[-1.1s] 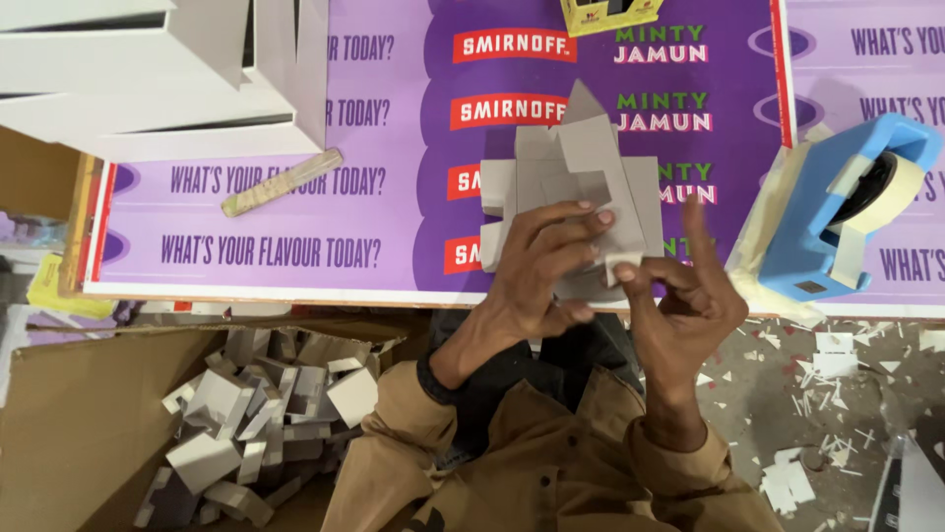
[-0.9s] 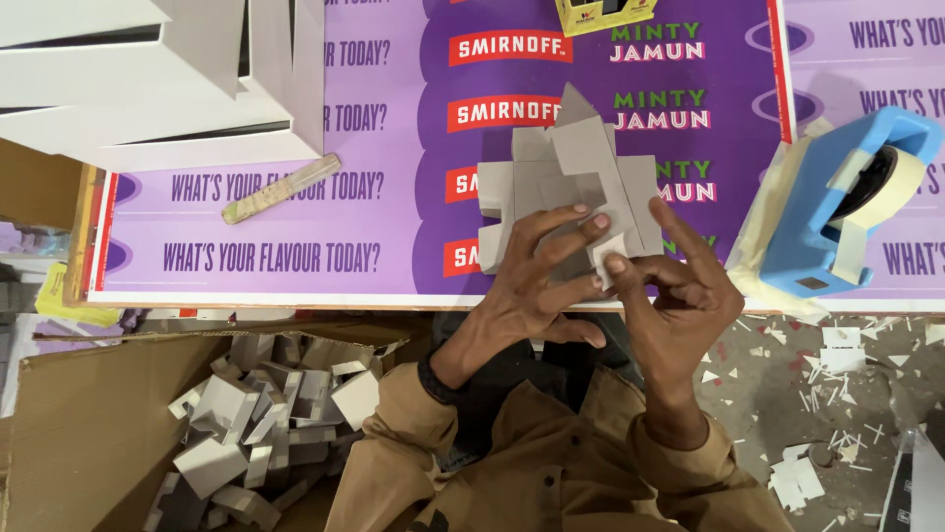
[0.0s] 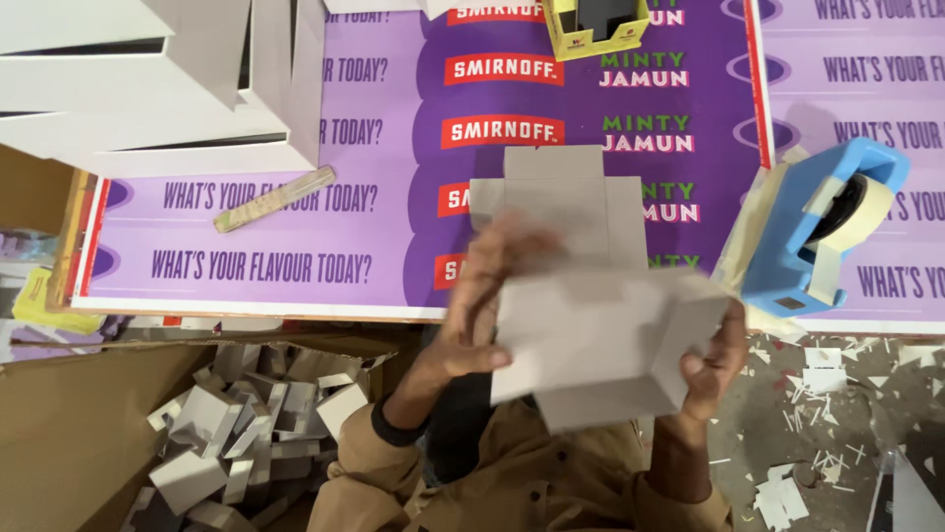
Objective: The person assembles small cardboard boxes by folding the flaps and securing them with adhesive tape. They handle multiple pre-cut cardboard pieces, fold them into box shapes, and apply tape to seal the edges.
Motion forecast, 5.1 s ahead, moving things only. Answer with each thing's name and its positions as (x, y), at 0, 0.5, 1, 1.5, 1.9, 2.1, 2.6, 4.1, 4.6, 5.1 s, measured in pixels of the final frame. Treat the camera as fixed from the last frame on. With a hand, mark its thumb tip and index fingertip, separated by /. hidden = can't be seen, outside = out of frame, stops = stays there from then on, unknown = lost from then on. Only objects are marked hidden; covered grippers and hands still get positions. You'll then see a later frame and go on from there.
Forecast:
small grey cardboard box: (605, 343) (534, 233) (573, 208) (576, 201) (584, 202) (578, 201) (572, 195) (578, 201) (573, 197) (566, 192)
piece of masking tape: (569, 202) (553, 168) (565, 152) (572, 145) (575, 146) (575, 147) (572, 142) (571, 146) (572, 138) (566, 134)
piece of masking tape: hidden hidden hidden hidden hidden hidden (834, 249) (642, 324) (610, 252) (599, 238)
piece of masking tape: hidden hidden hidden hidden hidden hidden hidden (824, 319) (705, 173) (650, 182)
left hand: (522, 351)/(510, 233) (566, 275)/(519, 209) (598, 277)/(600, 228) (598, 267)/(607, 230) (602, 265)/(611, 230) (598, 266)/(607, 233) (594, 255)/(603, 226) (595, 289)/(592, 239) (597, 294)/(604, 230) (580, 252)/(591, 212)
right hand: (686, 358)/(701, 304) (612, 321)/(657, 267) (622, 258)/(605, 241) (611, 260)/(621, 237) (644, 290)/(675, 249) (790, 298)/(839, 274) (848, 259)/(847, 265) (672, 316)/(807, 324) (604, 256)/(708, 189) (597, 248)/(660, 193)

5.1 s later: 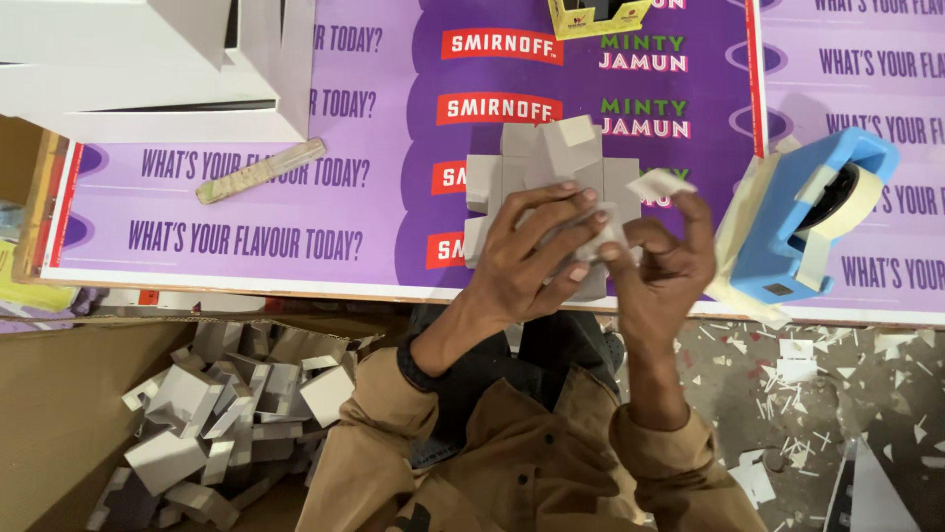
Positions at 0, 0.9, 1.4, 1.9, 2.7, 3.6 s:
piece of masking tape: (577, 132) (595, 138) (586, 135) (588, 132) (587, 130) hidden
piece of masking tape: (659, 186) (695, 268) (705, 291) (616, 265) hidden hidden
left hand: (587, 257)/(600, 216) (575, 286)/(570, 248) (585, 266)/(581, 254) (583, 298)/(572, 263) (592, 274)/(613, 255) (506, 260)/(504, 219)
right hand: (600, 251)/(669, 198) (579, 270)/(677, 225) (656, 281)/(694, 265) (609, 254)/(673, 204) (602, 275)/(695, 238) (553, 293)/(584, 253)

